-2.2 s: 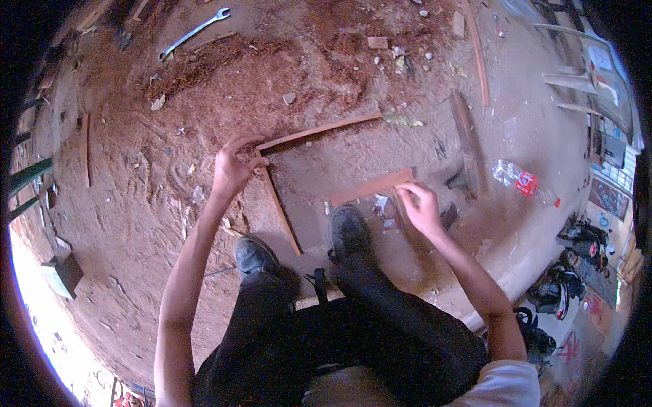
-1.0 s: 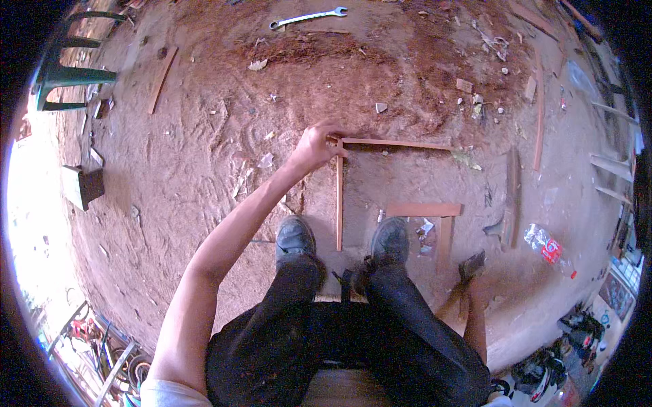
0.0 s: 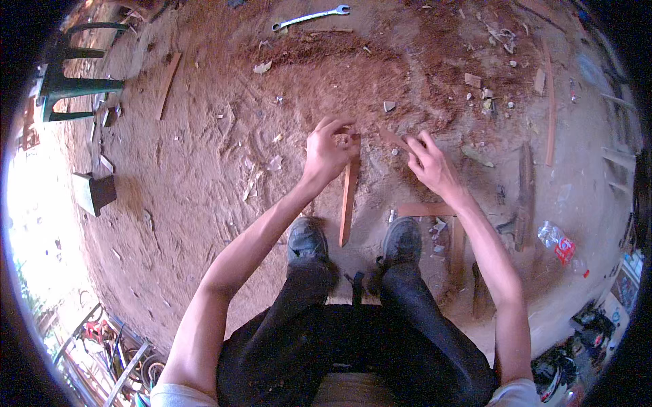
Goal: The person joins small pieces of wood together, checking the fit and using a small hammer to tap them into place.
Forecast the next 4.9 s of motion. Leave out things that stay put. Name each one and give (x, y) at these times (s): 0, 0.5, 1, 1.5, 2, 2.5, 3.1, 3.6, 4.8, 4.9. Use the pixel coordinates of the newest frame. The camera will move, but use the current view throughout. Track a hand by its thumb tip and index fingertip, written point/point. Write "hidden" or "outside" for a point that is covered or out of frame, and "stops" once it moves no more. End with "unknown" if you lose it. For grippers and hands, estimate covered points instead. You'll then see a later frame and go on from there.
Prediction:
long wooden slat with two holes: (405, 146) (433, 161) (424, 193) (423, 230) (421, 234) (424, 236) (424, 236) (421, 235) (424, 237) (426, 232)
wooden slat with drilled end: (348, 197) (365, 143) (371, 166) (370, 197) (370, 202) (374, 202) (375, 202) hidden hidden (372, 200)
left hand: (353, 145)/(354, 121) (380, 142)/(379, 108) (378, 172)/(381, 143) (372, 203)/(384, 183) (373, 211)/(384, 189) stops
right hand: (413, 160)/(408, 140) (434, 179)/(446, 145) (422, 211)/(435, 178) (416, 251)/(433, 211) (416, 259)/(432, 218) (418, 261)/(433, 220) (418, 261)/(433, 220) (416, 262)/(433, 221) (415, 253)/(432, 215) (418, 248)/(434, 211)

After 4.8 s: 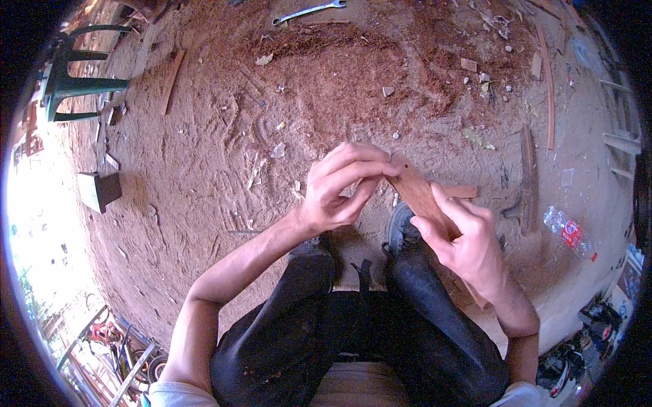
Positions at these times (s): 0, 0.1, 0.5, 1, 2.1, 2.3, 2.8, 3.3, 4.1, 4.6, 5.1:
long wooden slat with two holes: (428, 208) (429, 203) (436, 198) (437, 198) (437, 197) (441, 199) (438, 194) (438, 191) (437, 187) (468, 154) (476, 147)
wooden slat with drilled end: hidden (373, 171) (368, 172) (373, 186) (375, 192) (379, 193) (371, 185) (372, 183) (372, 179) (376, 163) (382, 161)
plain reddish wooden slat: (458, 191) (458, 191) (458, 191) (458, 191) (458, 191) (458, 191) (458, 191) (458, 191) (458, 191) (458, 191) (439, 195)
small metal nail: hidden hidden hidden (376, 152) (380, 158) (384, 157) (380, 148) (382, 146) (384, 142) (366, 123) (372, 123)
left hand: (375, 175)/(394, 167) (373, 170)/(390, 157) (381, 188)/(379, 145) (383, 213)/(384, 162) (388, 216)/(392, 167) (389, 216)/(393, 169) (390, 210)/(392, 161) (393, 206)/(401, 164) (390, 198)/(395, 157) (384, 182)/(382, 137) (388, 181)/(385, 134)
right hand: (420, 225)/(434, 187) (422, 220)/(437, 183) (435, 216)/(437, 174) (446, 215)/(435, 173) (441, 212)/(432, 175) (444, 213)/(434, 173) (443, 210)/(437, 171) (446, 207)/(438, 167) (442, 202)/(436, 159) (466, 169)/(463, 134) (462, 199)/(466, 182)

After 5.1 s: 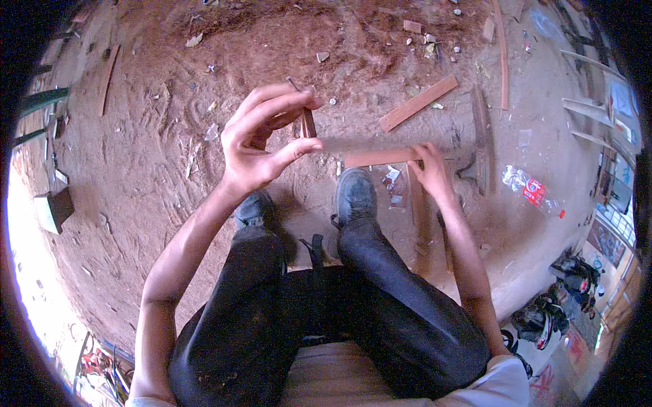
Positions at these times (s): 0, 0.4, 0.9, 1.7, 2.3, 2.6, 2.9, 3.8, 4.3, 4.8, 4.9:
plain reddish wooden slat: (382, 157) (380, 156) (385, 157) (388, 153) (388, 153) (388, 153) (387, 151) (263, 105) (330, 96) (379, 147) (384, 151)
plain light brown wooden slat: (417, 195) (417, 195) (417, 195) (420, 183) (438, 157) (408, 187) (411, 195) stops
small metal nail: (292, 83) (290, 79) (286, 83) (286, 81) (291, 80) (293, 82) (293, 84) (305, 82) (298, 74) (289, 67) (287, 64)
left hand: (317, 146)/(307, 94) (316, 140)/(306, 88) (313, 145)/(302, 93) (314, 141)/(302, 89) (319, 143)/(307, 89) (319, 145)/(307, 91) (321, 147)/(310, 93) (331, 144)/(322, 93) (325, 141)/(313, 84) (318, 133)/(303, 74) (317, 132)/(301, 73)
right hand: (411, 162)/(414, 144) (412, 154)/(411, 139) (419, 160)/(426, 143) (427, 170)/(431, 162) (440, 147)/(440, 127) (407, 180)/(409, 157) (399, 163)/(400, 145) (430, 145)/(415, 127) (413, 140)/(415, 118) (412, 163)/(412, 142) (414, 164)/(415, 144)

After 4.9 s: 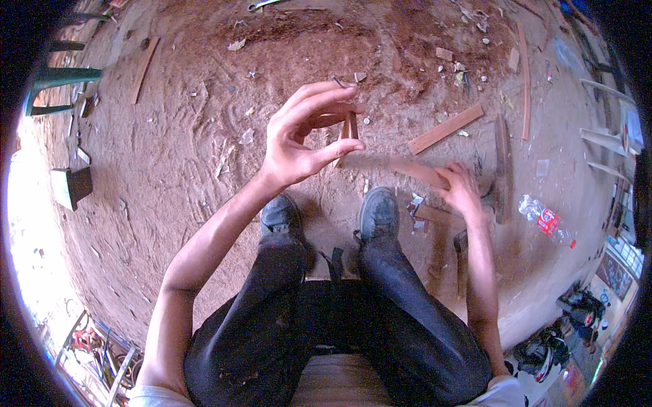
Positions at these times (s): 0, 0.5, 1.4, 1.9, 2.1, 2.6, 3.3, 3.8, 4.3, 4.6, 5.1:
long wooden slat with two holes: (446, 128) (449, 128) (411, 132) (425, 137) (428, 136) (427, 136) (429, 140) (426, 141) (423, 141) (429, 142) (429, 141)
plain reddish wooden slat: (421, 172) (409, 182) stops
small metal nail: (338, 81) (343, 82) (333, 79) (339, 83) (343, 84) (347, 86) (352, 93) (354, 94) (358, 96) hidden hidden
left hand: (359, 148)/(351, 92) (362, 151)/(356, 93) (357, 146)/(347, 88) (361, 150)/(351, 91) (364, 153)/(358, 95) (366, 156)/(363, 98) (365, 162)/(364, 102) (365, 162)/(366, 106) (365, 159)/(369, 109) (357, 151)/(366, 120) (359, 152)/(369, 124)
right hand: (437, 189)/(440, 168) (434, 147)/(430, 130) (401, 143)/(389, 106) (406, 149)/(387, 113) (412, 150)/(389, 114) (411, 153)/(390, 116) (415, 158)/(391, 121) (413, 160)/(393, 122) (409, 158)/(393, 121) (400, 154)/(389, 116) (399, 152)/(389, 116)

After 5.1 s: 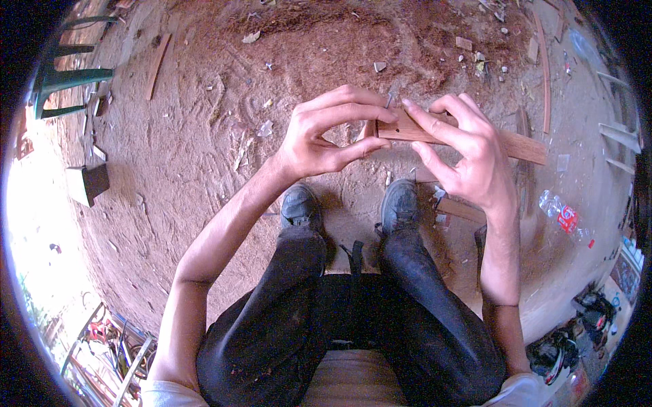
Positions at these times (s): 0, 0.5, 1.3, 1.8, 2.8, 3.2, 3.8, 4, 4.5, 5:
long wooden slat with two holes: (459, 134) (461, 134) (499, 173) (481, 167) (487, 163) (478, 202) (474, 218) (472, 223) stops
wooden slat with drilled end: (368, 129) (372, 129) (372, 183) (375, 241) (385, 253) (389, 238) stops
small metal nail: hidden hidden hidden hidden hidden hidden (416, 189) (405, 192) (402, 199) (405, 185)
left hand: (382, 144)/(392, 115) (383, 142)/(396, 112) (374, 200)/(380, 167) (376, 254)/(389, 223) (386, 262)/(401, 232) (373, 212)/(378, 200) (411, 205)/(416, 201) (404, 206)/(410, 202) (395, 215)/(405, 206) (392, 223)/(397, 225)
right hand: (423, 145)/(412, 106) (429, 145)/(415, 104) (474, 173)/(470, 136) (448, 158)/(446, 129) (474, 170)/(478, 135) (447, 228)/(445, 188) (434, 247)/(436, 216) (431, 251)/(433, 219) (428, 250)/(430, 218) (429, 246)/(430, 215)

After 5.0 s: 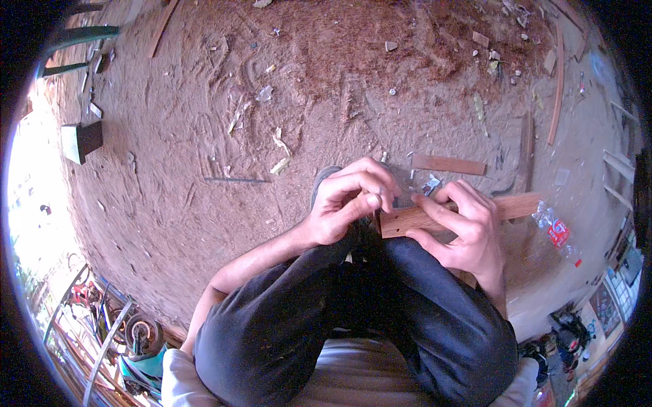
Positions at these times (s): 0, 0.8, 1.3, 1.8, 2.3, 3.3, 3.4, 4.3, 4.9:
long wooden slat with two holes: (461, 214) (474, 175) (467, 170) (446, 122) (437, 120) stops
wooden slat with drilled end: (376, 219) (382, 179) (379, 175) (374, 209) (384, 211) stops
hatchet-style hammer with wooden handle: (478, 232) (478, 232) (478, 232) hidden hidden (473, 231) (474, 230) (480, 148) (469, 134)
small metal nail: (402, 165) (411, 145) (414, 138) hidden hidden hidden hidden hidden hidden
left hand: (384, 202)/(389, 205) (408, 142)/(417, 154) (406, 141)/(415, 142) (406, 186)/(406, 192) (398, 209)/(398, 211) (399, 151)/(401, 145) (399, 149)/(401, 142) (393, 121)/(395, 118) (395, 123)/(396, 121)
right hand: (419, 232)/(424, 199) (445, 187)/(448, 151) (435, 179)/(437, 145) (413, 139)/(411, 114) (496, 169)/(503, 163) (458, 256)/(467, 248) (460, 256)/(469, 248) (456, 191)/(467, 167) (437, 176)/(453, 156)

